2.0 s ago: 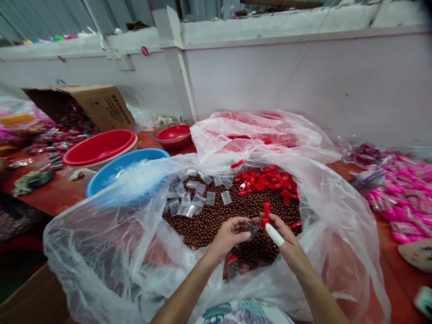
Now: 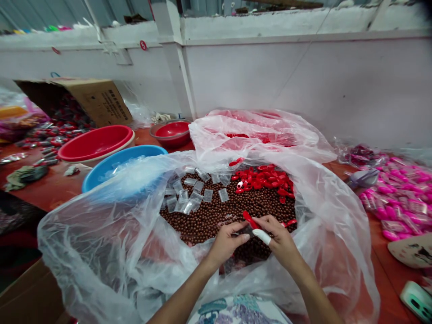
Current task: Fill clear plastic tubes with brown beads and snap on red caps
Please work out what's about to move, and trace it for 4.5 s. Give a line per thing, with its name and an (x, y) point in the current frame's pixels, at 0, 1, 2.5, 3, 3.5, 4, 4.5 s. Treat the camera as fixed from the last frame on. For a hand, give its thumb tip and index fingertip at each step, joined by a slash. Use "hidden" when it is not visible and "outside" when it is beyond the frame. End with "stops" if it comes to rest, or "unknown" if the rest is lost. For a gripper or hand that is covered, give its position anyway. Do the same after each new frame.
clear plastic tube: (246, 230) (245, 242) (238, 265) stops
red flip cap: (250, 221) (240, 226) (236, 250) stops
clear plastic tube: (223, 195) (223, 195) (223, 195) (226, 203) (237, 204) (239, 210) (236, 224)
red flip cap: (289, 223) (289, 223) (289, 223) (289, 223) (280, 223) (275, 220) (265, 228)
left hand: (251, 237)/(253, 223) (236, 215)/(253, 221) (228, 208)/(230, 204) (226, 207)/(228, 197) (245, 211)/(244, 201) (242, 214)/(240, 201) (238, 226)/(239, 213)
right hand: (258, 231)/(251, 219) (246, 251)/(244, 226) (241, 286)/(238, 245) (286, 243)/(271, 224) (293, 241)/(279, 218) (283, 234)/(274, 218) (268, 224)/(262, 218)

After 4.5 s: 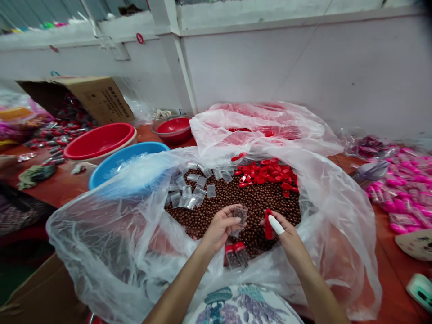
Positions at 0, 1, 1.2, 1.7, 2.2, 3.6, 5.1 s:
clear plastic tube: (239, 219) (246, 230) (248, 229) (249, 233) (246, 229) (242, 229) (243, 241)
red flip cap: (269, 224) (260, 221) (261, 215) (266, 217) (275, 220) (249, 218) (243, 228)
left hand: (241, 221)/(241, 208) (249, 230)/(250, 219) (249, 231)/(251, 221) (248, 233)/(252, 223) (243, 230)/(248, 220) (246, 227)/(248, 219) (240, 219)/(249, 234)
right hand: (271, 219)/(265, 212) (260, 226)/(256, 217) (268, 219)/(262, 206) (265, 226)/(263, 211) (266, 225)/(269, 215) (248, 246)/(250, 215) (244, 248)/(242, 225)

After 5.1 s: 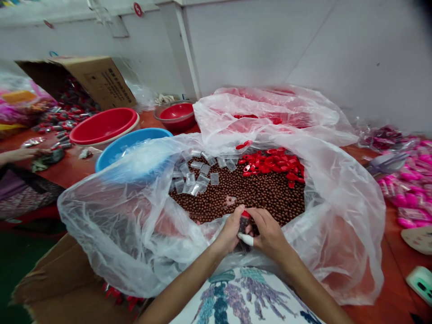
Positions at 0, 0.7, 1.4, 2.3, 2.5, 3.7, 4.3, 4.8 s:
clear plastic tube: (244, 227) (243, 228) (243, 229) (255, 245) stops
red flip cap: (246, 214) (245, 213) (246, 217) (255, 236) stops
clear plastic tube: hidden hidden hidden (196, 186) (220, 194) (245, 188) (235, 195) (238, 197)
left hand: (242, 206)/(251, 220) (236, 202)/(257, 217) (245, 208)/(257, 222) (202, 189)/(202, 186) (220, 195)/(223, 191) (248, 190)/(248, 183) (237, 204)/(237, 190) (241, 206)/(243, 191)
right hand: (245, 233)/(245, 212) (246, 234)/(248, 208) (245, 236)/(246, 209) (267, 264)/(254, 230) (281, 203)/(270, 191) (271, 183)/(267, 181) (268, 187)/(266, 184) (269, 193)/(265, 184)

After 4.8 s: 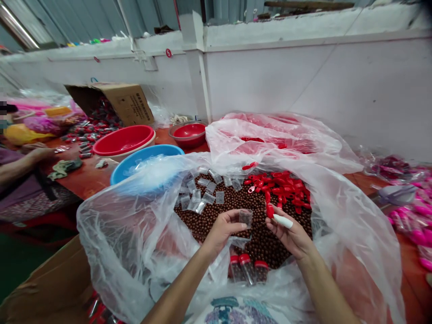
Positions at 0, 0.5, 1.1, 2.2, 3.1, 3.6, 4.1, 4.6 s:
clear plastic tube: (245, 219) (247, 225) (249, 234) (249, 241) (252, 254) (247, 252) (234, 248) (248, 273)
red flip cap: (269, 206) (269, 211) (260, 214) (248, 224) (248, 234) (249, 238) (235, 236) (249, 260)
left hand: (248, 228)/(250, 212) (248, 227)/(252, 217) (250, 231)/(256, 226) (254, 241)/(256, 229) (240, 222)/(263, 234) (246, 226)/(257, 235) (233, 225)/(242, 226) (251, 274)/(244, 253)
right hand: (276, 217)/(272, 207) (274, 221)/(269, 209) (265, 226)/(263, 212) (253, 254)/(256, 225) (257, 263)/(262, 231) (252, 261)/(251, 230) (259, 261)/(256, 238) (259, 285)/(252, 251)

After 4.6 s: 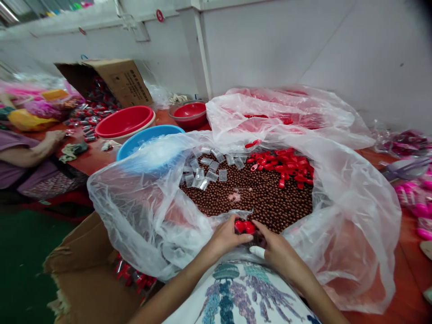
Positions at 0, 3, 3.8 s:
clear plastic tube: (223, 175) hidden (234, 176)
left hand: (251, 238)/(244, 222) (209, 173)/(216, 174) (238, 177)/(235, 167)
right hand: (257, 247)/(252, 220) (255, 225)/(247, 215) (282, 200)/(272, 191)

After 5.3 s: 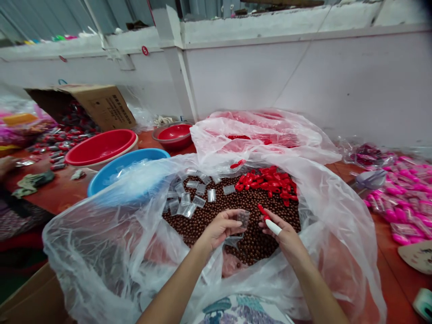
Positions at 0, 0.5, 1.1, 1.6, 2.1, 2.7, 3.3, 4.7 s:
clear plastic tube: (241, 220) (243, 231) (240, 235) (236, 236) (238, 238) (237, 242) (242, 254) (229, 268)
red flip cap: (265, 214) (249, 223) (242, 223) (234, 224) (237, 226) (239, 227) (241, 241) (229, 257)
clear plastic tube: (211, 195) (211, 195) (211, 195) (211, 195) (211, 195) (211, 195) (211, 195) (250, 212)
left hand: (242, 225)/(245, 212) (252, 240)/(255, 226) (250, 240)/(251, 230) (240, 231)/(244, 226) (245, 237)/(247, 232) (233, 220)/(245, 220) (241, 234)/(246, 227) (250, 216)/(250, 209)
right hand: (268, 222)/(264, 210) (254, 232)/(251, 219) (249, 242)/(245, 222) (272, 230)/(258, 221) (250, 236)/(245, 229) (242, 251)/(245, 224) (242, 260)/(239, 235) (275, 206)/(272, 201)

